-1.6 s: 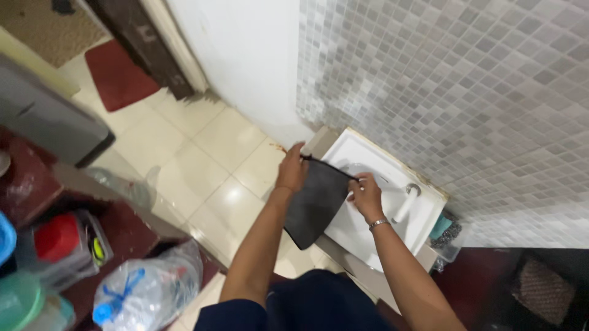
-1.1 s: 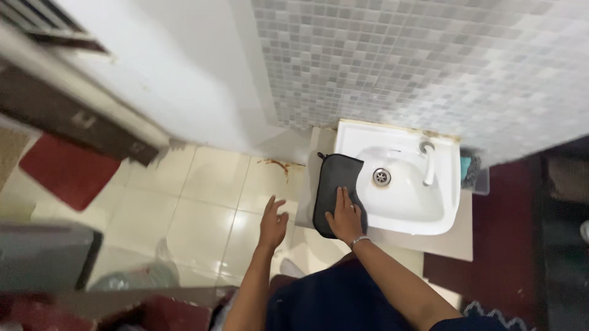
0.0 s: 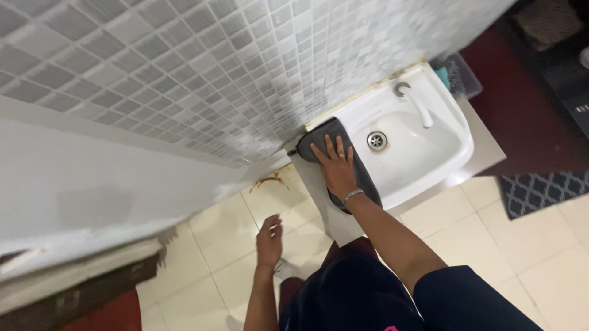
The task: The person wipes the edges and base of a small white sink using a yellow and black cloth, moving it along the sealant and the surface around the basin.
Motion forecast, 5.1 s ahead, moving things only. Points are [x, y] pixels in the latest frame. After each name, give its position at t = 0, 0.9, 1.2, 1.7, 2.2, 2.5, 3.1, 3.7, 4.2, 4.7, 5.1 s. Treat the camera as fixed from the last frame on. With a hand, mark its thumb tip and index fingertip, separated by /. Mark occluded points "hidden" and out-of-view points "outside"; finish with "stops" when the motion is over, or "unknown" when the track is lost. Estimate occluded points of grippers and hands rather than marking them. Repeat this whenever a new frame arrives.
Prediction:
yellow and dark gray cloth: [339, 164] [336, 202] [327, 170] [321, 172] [330, 218] [338, 222] [418, 202] [478, 161] [443, 184] [348, 232] [315, 200]
left hand: [279, 226]/[277, 216] [251, 230]/[253, 225] [255, 209]/[259, 208] [278, 191]/[282, 190] [275, 177]/[279, 181] [286, 182]/[289, 186] [390, 189]/[398, 185] [409, 198]/[422, 179] [403, 201]/[417, 181] [340, 206]/[348, 205] [258, 192]/[266, 190]
right hand: [322, 165]/[312, 144] [320, 209]/[327, 187] [309, 171]/[307, 149] [306, 169]/[305, 145] [319, 229]/[335, 214] [330, 231]/[351, 222] [402, 211]/[418, 195] [466, 166]/[486, 151] [430, 193]/[452, 180] [336, 243]/[358, 229] [302, 205]/[316, 190]

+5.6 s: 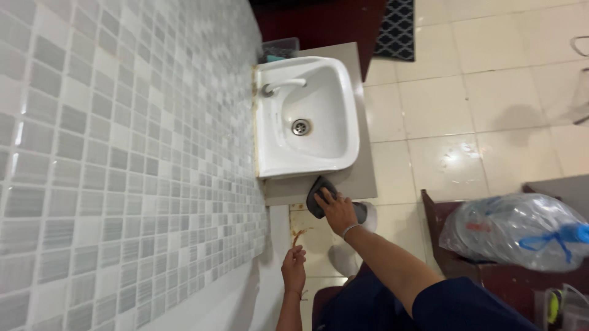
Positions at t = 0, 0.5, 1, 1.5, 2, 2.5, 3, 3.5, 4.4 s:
yellow and dark gray cloth: [324, 200] [366, 184] [363, 132] [347, 64] [327, 44] [328, 45] [346, 56] [359, 117] [365, 186]
left hand: [299, 253]/[301, 247] [326, 213]/[327, 207] [342, 151]/[344, 150] [341, 65]/[327, 51] [331, 50]/[319, 43] [329, 52]/[319, 46] [326, 57]/[318, 50] [324, 60]/[315, 52] [335, 200]/[330, 193]
right hand: [329, 211]/[317, 193] [368, 196]/[365, 177] [361, 146]/[361, 124] [350, 75]/[347, 53] [330, 48]/[323, 36] [316, 49]/[310, 43] [350, 69]/[352, 46] [360, 133]/[364, 109] [361, 203]/[367, 180]

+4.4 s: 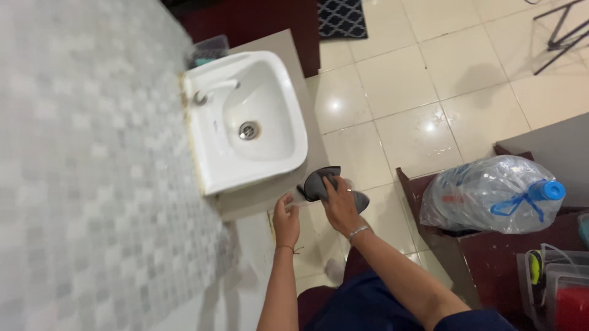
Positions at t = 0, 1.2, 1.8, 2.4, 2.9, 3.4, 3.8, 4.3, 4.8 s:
yellow and dark gray cloth: [324, 185] [280, 196] [255, 172] [225, 150] [223, 155] [232, 167] [224, 154] [218, 141] [226, 152]
left hand: [296, 204]/[291, 197] [266, 201]/[256, 201] [259, 162]/[246, 150] [225, 135]/[207, 116] [229, 135]/[208, 118] [246, 173]/[225, 166] [233, 146]/[208, 133] [224, 124]/[202, 103] [233, 142]/[206, 130]
right hand: [323, 202]/[325, 178] [295, 191]/[295, 184] [276, 147]/[271, 143] [282, 149]/[279, 147] [281, 147]/[280, 146] stops

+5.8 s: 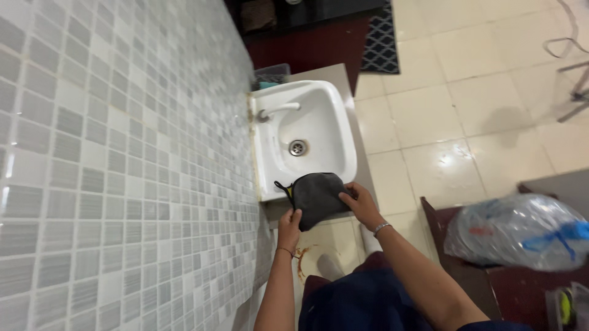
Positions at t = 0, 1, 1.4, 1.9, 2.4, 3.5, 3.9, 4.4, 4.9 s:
yellow and dark gray cloth: [318, 198] [386, 221] [425, 222] [417, 236] [369, 239] [296, 214] [320, 207] [366, 181] [360, 166]
left hand: [301, 210]/[301, 215] [368, 218]/[366, 218] [419, 237]/[401, 214] [397, 242]/[392, 239] [349, 249]/[345, 242] [307, 223]/[294, 204] [342, 223]/[331, 199] [388, 182]/[367, 167] [383, 138]/[355, 153]
right hand: [339, 195]/[339, 191] [408, 212]/[408, 185] [452, 224]/[448, 176] [443, 226]/[430, 200] [392, 239]/[391, 229] [363, 229]/[369, 213] [371, 224]/[375, 208] [410, 190]/[409, 175] [440, 177]/[437, 164]

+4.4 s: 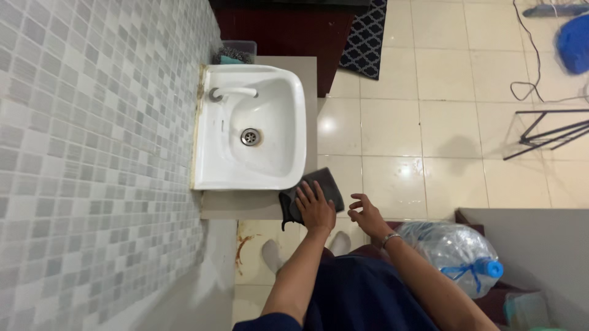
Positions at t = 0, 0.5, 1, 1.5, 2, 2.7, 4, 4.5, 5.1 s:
yellow and dark gray cloth: [310, 195] [310, 178] [310, 107] [308, 72] [313, 55] [378, 35] [343, 73] [345, 87] [355, 170]
left hand: [331, 200]/[314, 181] [336, 154]/[307, 163] [324, 72]/[301, 91] [297, 45]/[283, 69] [311, 55]/[292, 55] [370, 55]/[366, 59] [329, 123]/[320, 140] [352, 93]/[338, 100] [397, 206]/[386, 221]
right hand: [350, 212]/[353, 196] [381, 203]/[382, 189] [393, 155]/[395, 146] [377, 93]/[376, 85] [324, 46]/[314, 29] [361, 33]/[356, 33] [326, 34]/[324, 35] [356, 69]/[335, 76] [354, 178]/[332, 177]

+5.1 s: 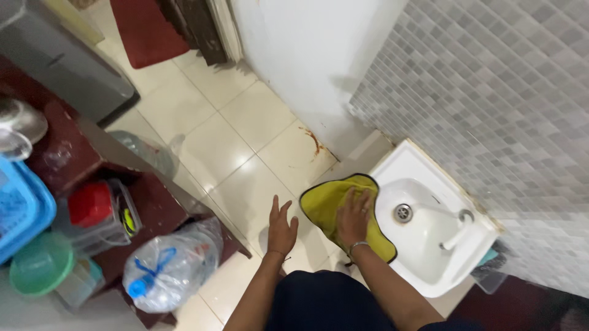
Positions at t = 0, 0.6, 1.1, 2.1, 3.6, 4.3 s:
yellow and dark gray cloth: [345, 211] [363, 149] [362, 119] [303, 90] [372, 108] [371, 118]
left hand: [296, 219]/[290, 203] [294, 128]/[293, 115] [296, 97]/[299, 88] [326, 90]/[329, 93] [377, 83]/[389, 83] [378, 97]/[389, 105]
right hand: [339, 207]/[354, 188] [374, 131]/[391, 108] [374, 108]/[392, 84] [303, 83]/[337, 89] [336, 115]/[358, 122] [351, 125]/[365, 133]

